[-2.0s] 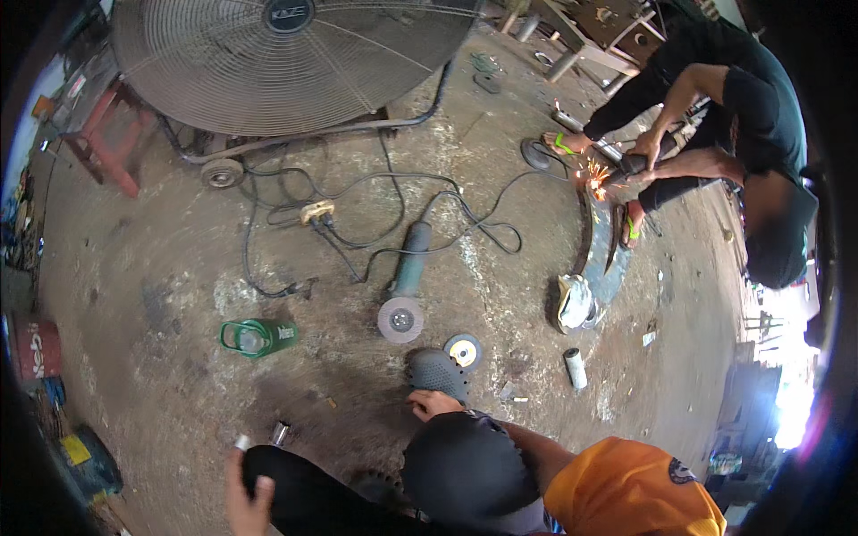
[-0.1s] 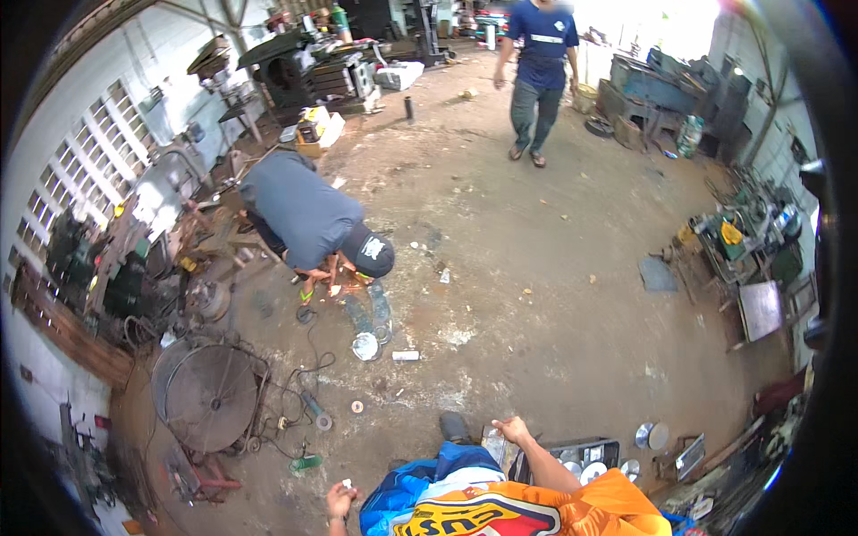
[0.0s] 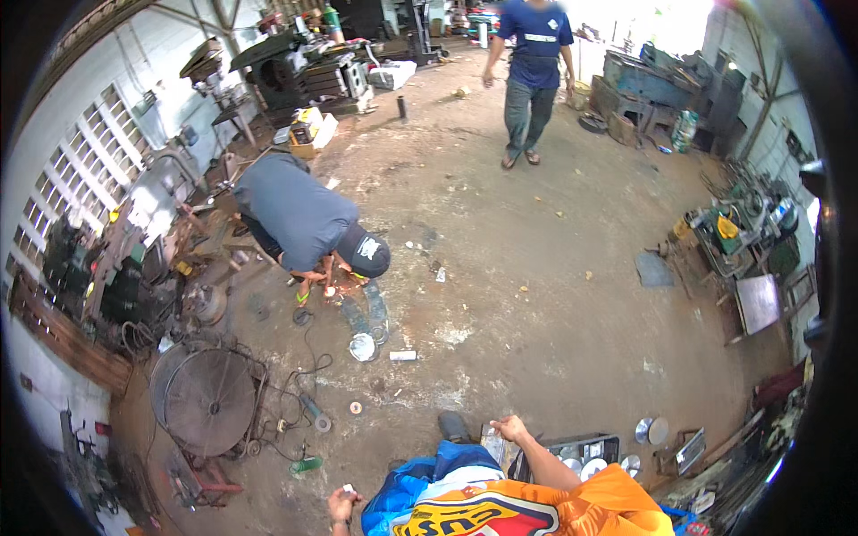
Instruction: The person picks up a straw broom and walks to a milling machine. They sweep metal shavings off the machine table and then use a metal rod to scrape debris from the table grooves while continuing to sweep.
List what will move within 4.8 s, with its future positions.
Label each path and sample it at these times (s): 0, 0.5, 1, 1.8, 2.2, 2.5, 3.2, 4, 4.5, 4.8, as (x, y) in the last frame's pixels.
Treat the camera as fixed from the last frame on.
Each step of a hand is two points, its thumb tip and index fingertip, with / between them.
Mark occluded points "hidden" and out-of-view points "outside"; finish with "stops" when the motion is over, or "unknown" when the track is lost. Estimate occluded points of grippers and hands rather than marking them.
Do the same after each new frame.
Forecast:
left hand: (356, 493)/(351, 485) (365, 501)/(365, 496) (349, 471)/(351, 463) (368, 493)/(368, 487) (407, 436)/(416, 436) (484, 409)/(482, 410) (569, 289)/(562, 292) (584, 157)/(581, 160) (546, 106)/(545, 109) (530, 74)/(530, 76)
right hand: (490, 424)/(497, 432) (492, 435)/(491, 435) (520, 494)/(520, 493) (538, 467)/(538, 474) (593, 394)/(593, 399) (641, 400)/(639, 404) (645, 247)/(638, 250) (645, 160)/(643, 162) (602, 110)/(602, 113) (602, 126)/(601, 131)

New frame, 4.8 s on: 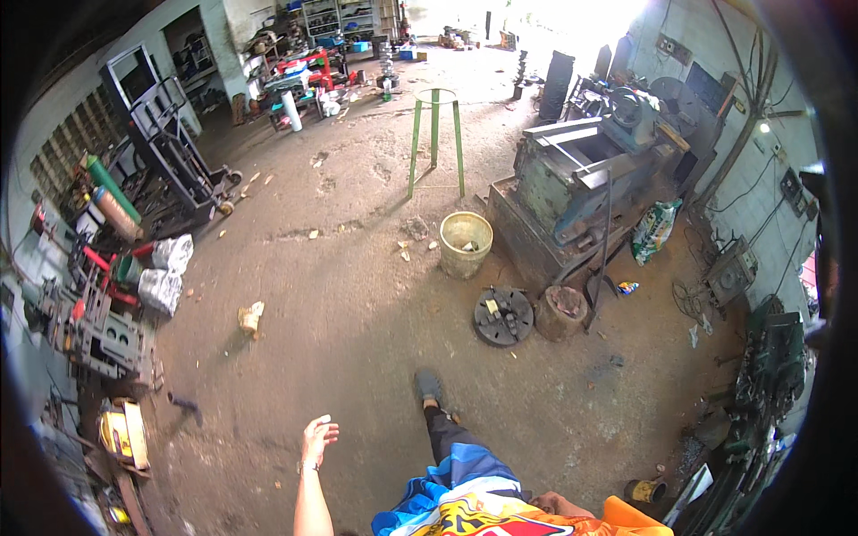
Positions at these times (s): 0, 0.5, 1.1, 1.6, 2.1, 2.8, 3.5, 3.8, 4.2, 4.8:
left hand: (330, 429)/(331, 422) (327, 366)/(332, 369) (279, 182)/(281, 183) (313, 169)/(315, 173) (354, 101)/(356, 103) (425, 93)/(428, 96) (529, 81)/(532, 86) (534, 97)/(535, 104) stops
right hand: (527, 494)/(525, 499) (403, 198)/(404, 202) (401, 288)/(398, 290) (407, 93)/(410, 95) (421, 84)/(426, 87) (496, 65)/(499, 67) (564, 102)/(565, 107) (584, 132)/(585, 139) (576, 139)/(577, 146) (578, 139)/(580, 146)

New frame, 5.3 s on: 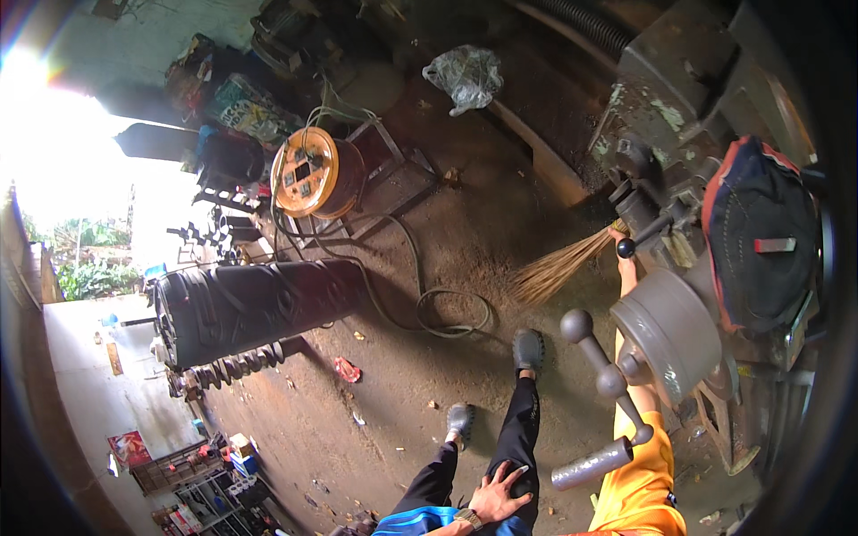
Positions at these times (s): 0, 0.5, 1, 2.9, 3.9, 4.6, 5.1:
straw broom: (576, 256) (528, 238) (489, 375) outside hidden hidden hidden
left hand: (530, 497)/(523, 468) (487, 428)/(489, 392) (462, 456)/(471, 429) unknown
right hand: (639, 304)/(644, 286) (537, 225)/(529, 207) (479, 415)/(476, 388) outside unknown

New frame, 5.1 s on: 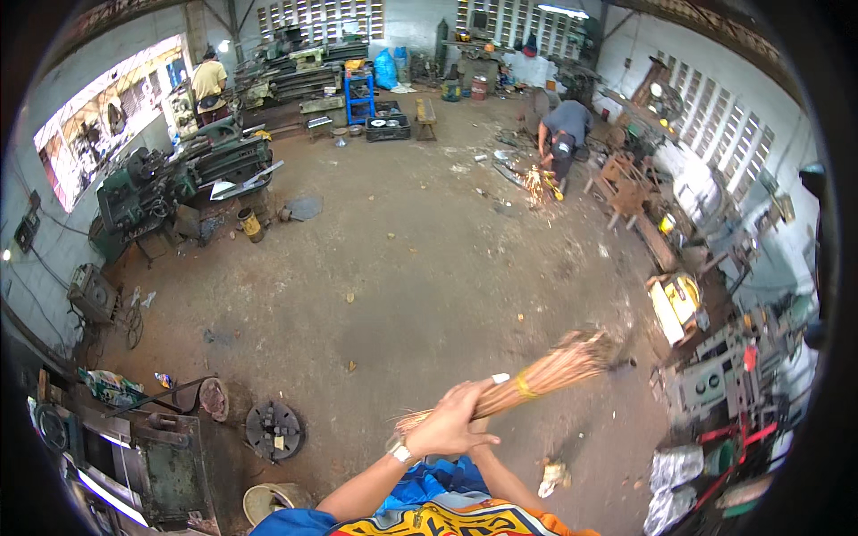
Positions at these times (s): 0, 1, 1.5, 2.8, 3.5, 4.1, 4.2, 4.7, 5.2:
straw broom: (504, 394) (475, 125) (424, 91) (456, 70) (478, 51) (496, 51) (502, 51) (526, 51) (538, 50)
left hand: (496, 437)/(494, 378) (464, 113)/(466, 104) (432, 92)/(432, 91) (468, 72)/(469, 73) (484, 58)/(486, 59) (499, 48)/(501, 49) (504, 47)/(507, 48) (517, 47)/(521, 45) (529, 55)/(533, 55)
right hand: (431, 426)/(425, 418) (437, 153)/(440, 155) (448, 86)/(448, 87) (473, 56)/(476, 58) (487, 48)/(487, 49) (496, 54)/(498, 54) (498, 54)/(501, 54) (520, 50)/(521, 51) (533, 46)/(535, 47)

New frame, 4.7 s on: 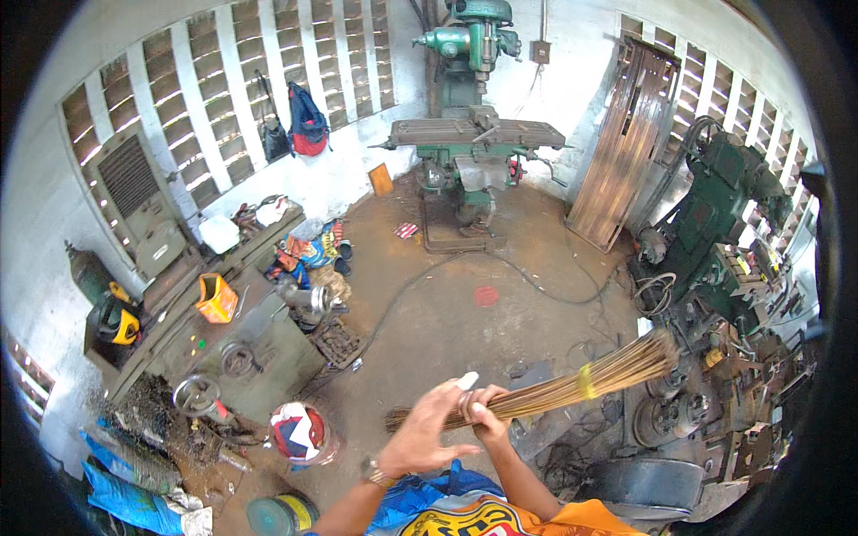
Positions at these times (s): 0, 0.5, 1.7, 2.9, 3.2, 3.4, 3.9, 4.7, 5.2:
straw broom: (536, 398) (526, 268) (584, 166) (590, 126) (590, 125) (587, 122) (554, 98) (544, 91) (551, 94)
small brown rectangular block: hidden (519, 130) (519, 130) (521, 131) (519, 134) (519, 128) (484, 111) stops
left hand: (481, 451)/(473, 386) (455, 301)/(468, 276) (555, 187)/(566, 179) (526, 133)/(513, 120) (523, 137)/(509, 125) (523, 129)/(507, 117) (484, 114)/(473, 102) (486, 122)/(477, 116) (487, 121)/(478, 117)
right hand: (474, 407)/(483, 410) (490, 261)/(495, 249) (557, 154)/(560, 160) (602, 116)/(604, 122) (603, 115)/(604, 120) (600, 113)/(602, 117) (552, 99)/(553, 101) (542, 93)/(544, 93) (550, 97)/(553, 97)

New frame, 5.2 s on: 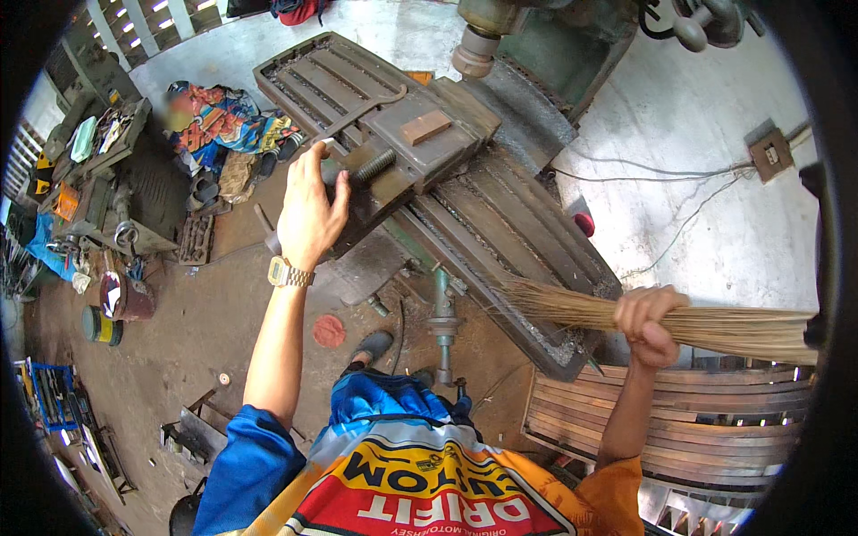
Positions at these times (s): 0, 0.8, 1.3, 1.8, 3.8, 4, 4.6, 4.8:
straw broom: (664, 323) (681, 350) (683, 364) (686, 360) (686, 388) (699, 396) (689, 394) (708, 374)
right hand: (647, 329)/(656, 331) (666, 358)/(670, 359) (672, 371)/(676, 374) (659, 362)/(665, 368) (651, 387)/(657, 395) (688, 400)/(691, 406) (670, 389)/(671, 394) (696, 371)/(694, 379)

